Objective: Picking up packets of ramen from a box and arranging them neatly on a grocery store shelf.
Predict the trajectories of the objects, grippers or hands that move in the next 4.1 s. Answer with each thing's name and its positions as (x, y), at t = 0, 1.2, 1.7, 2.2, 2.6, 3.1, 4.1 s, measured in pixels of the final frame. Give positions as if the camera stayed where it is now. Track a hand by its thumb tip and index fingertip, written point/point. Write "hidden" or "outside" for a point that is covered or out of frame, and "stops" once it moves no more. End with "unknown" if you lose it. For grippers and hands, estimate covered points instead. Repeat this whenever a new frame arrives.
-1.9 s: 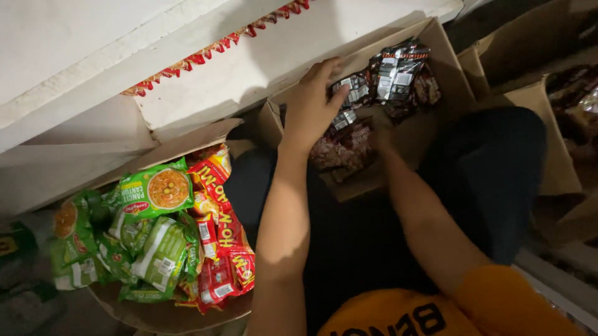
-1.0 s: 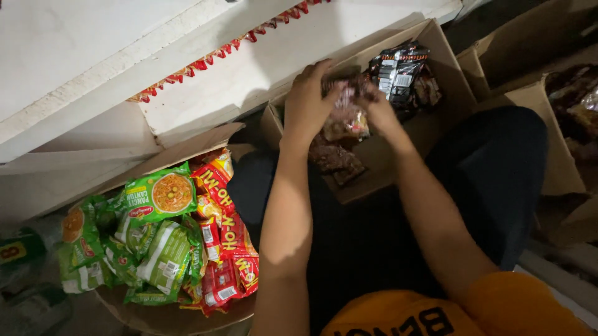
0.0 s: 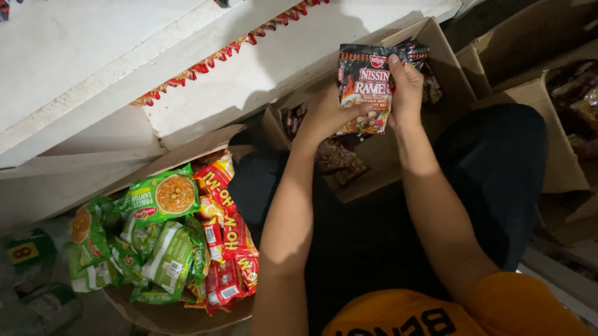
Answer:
black and red Nissin ramen packet: (365, 89) (328, 52) (343, 52) (359, 70) (349, 65) (323, 51) (321, 57)
black and red Nissin ramen packet: hidden (355, 129) (380, 45) (384, 75) (373, 66) (342, 43) (337, 54)
left hand: (369, 105)/(352, 87) (329, 61)/(314, 30) (363, 67)/(356, 68) (374, 89)/(362, 82) (365, 81)/(354, 78) (336, 62)/(328, 59) (340, 63)/(330, 64)
right hand: (395, 58)/(386, 70) (361, 114)/(367, 114) (397, 71)/(390, 58) (417, 47)/(407, 49) (404, 56)/(399, 54) (384, 81)/(375, 72) (367, 94)/(387, 46)

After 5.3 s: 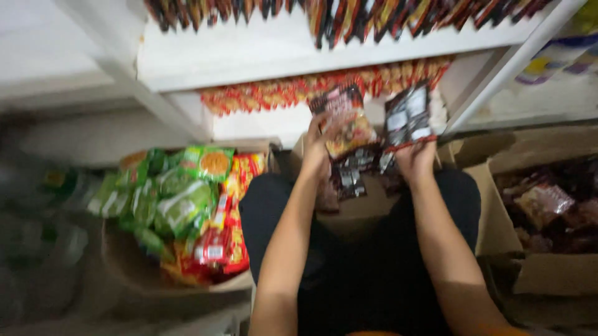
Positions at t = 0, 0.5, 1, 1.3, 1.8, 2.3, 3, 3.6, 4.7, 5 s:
black and red Nissin ramen packet: (343, 121) (314, 113) (300, 32) (300, 28) (299, 26) (302, 30) hidden hidden hidden hidden
black and red Nissin ramen packet: (408, 117) (335, 105) (320, 28) (319, 25) (318, 21) (317, 26) hidden hidden hidden hidden
left hand: (333, 129)/(330, 114) (301, 119)/(305, 114) (291, 54)/(285, 39) (298, 46)/(283, 31) (303, 50)/(283, 23) (306, 70)/(284, 26) (347, 131)/(360, 116) (354, 139)/(359, 124) (351, 124)/(356, 123) (358, 125)/(355, 126)
right hand: (432, 124)/(413, 107) (327, 137)/(338, 113) (303, 52)/(328, 25) (310, 54)/(325, 25) (314, 50)/(326, 13) (323, 62)/(331, 22) (372, 188)/(372, 186) (333, 187)/(332, 180) (377, 139)/(378, 124) (373, 141)/(376, 132)

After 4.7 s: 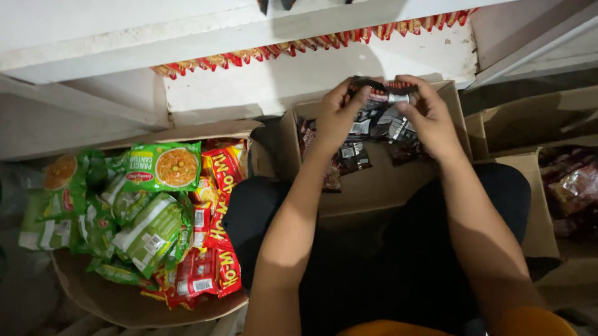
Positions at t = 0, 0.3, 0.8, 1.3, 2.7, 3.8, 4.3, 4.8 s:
bunch of black Nissin ramen packets: (381, 95) (385, 104) (386, 94) (366, 101) (388, 79) (408, 119) (385, 99) (382, 58)
left hand: (367, 89)/(372, 84) (379, 93)/(373, 92) (394, 110)/(377, 90) (374, 103)/(331, 64) (377, 93)/(362, 81) (405, 128)/(380, 77) (391, 110)/(360, 81) (373, 134)/(340, 66)
right hand: (400, 104)/(403, 81) (396, 109)/(400, 96) (412, 98)/(408, 88) (381, 140)/(378, 137) (409, 104)/(418, 78) (431, 93)/(430, 88) (388, 128)/(403, 97) (366, 118)/(412, 52)

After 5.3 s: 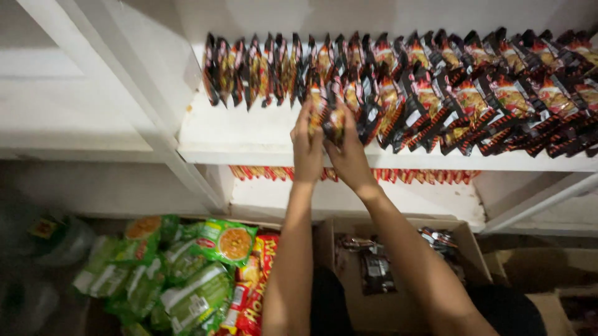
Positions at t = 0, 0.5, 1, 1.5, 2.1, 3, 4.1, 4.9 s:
bunch of black Nissin ramen packets: (326, 112) (321, 106) (324, 98) (334, 127) stops
black and red Nissin ramen packet: hidden hidden hidden hidden (439, 229) (439, 232) (439, 176) (398, 180)
left hand: (317, 123)/(308, 100) (307, 123)/(303, 99) (327, 122)/(305, 97) (389, 188)/(369, 159) (404, 222)/(404, 201) (403, 228)/(403, 208) (401, 231)/(382, 221) (386, 223)/(370, 191)
right hand: (326, 142)/(343, 102) (328, 142)/(347, 107) (342, 158)/(352, 131) (373, 226)/(370, 226) (411, 267)/(407, 270) (432, 262)/(432, 263) (422, 235)/(425, 231) (451, 235)/(451, 234)

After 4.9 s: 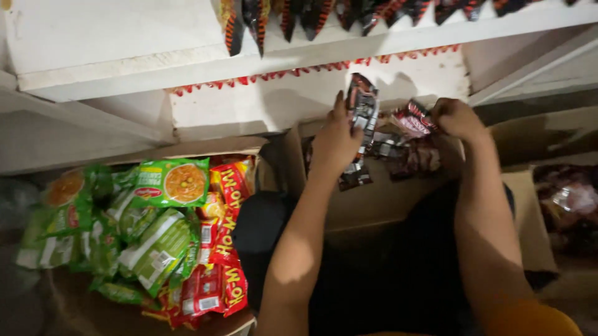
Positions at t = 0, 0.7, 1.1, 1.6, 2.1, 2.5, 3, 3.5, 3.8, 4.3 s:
black and red Nissin ramen packet: (362, 110) (422, 153) (428, 164) (417, 140) hidden outside outside outside outside outside
black and red Nissin ramen packet: (414, 121) (417, 150) (416, 150) (427, 121) (246, 105) outside outside outside outside (241, 4)
black and red Nissin ramen packet: hidden hidden hidden hidden hidden hidden hidden (369, 153) (369, 153) (388, 146)
left hand: (360, 128)/(337, 91) (385, 136)/(380, 116) (413, 161)/(395, 126) (381, 116)/(380, 108) (238, 139)/(209, 102) outside outside outside outside (183, 28)/(106, 18)
right hand: (433, 119)/(433, 117) (429, 116)/(436, 112) (434, 115)/(443, 107) (387, 166)/(437, 115) (276, 148)/(294, 65) (177, 26)/outside (209, 12)/outside (276, 102)/(269, 59) (366, 120)/(353, 97) (366, 160)/(365, 154)

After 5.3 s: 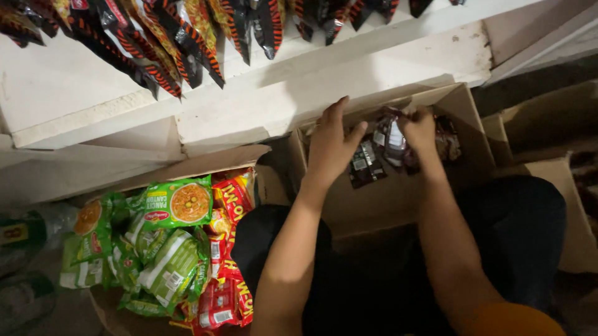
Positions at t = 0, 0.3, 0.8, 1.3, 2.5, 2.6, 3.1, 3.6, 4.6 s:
black and red Nissin ramen packet: (393, 136) (377, 118) (375, 124) (395, 132) (358, 109) (354, 108) (379, 111) (409, 123) (402, 145)
black and red Nissin ramen packet: hidden hidden hidden hidden (413, 149) (412, 142) (420, 149) (417, 146) (414, 137)
left hand: (365, 125)/(344, 96) (361, 116)/(341, 98) (364, 128)/(352, 110) (383, 138)/(361, 105) (352, 124)/(361, 115) (351, 121)/(360, 112) (381, 115)/(359, 137) (390, 139)/(373, 137) (415, 142)/(410, 132)
right hand: (401, 117)/(407, 110) (403, 108)/(405, 96) (398, 106)/(393, 107) (402, 99)/(398, 109) (412, 140)/(422, 133) (408, 134)/(421, 127) (441, 125)/(439, 115) (451, 99)/(441, 105) (431, 114)/(442, 105)

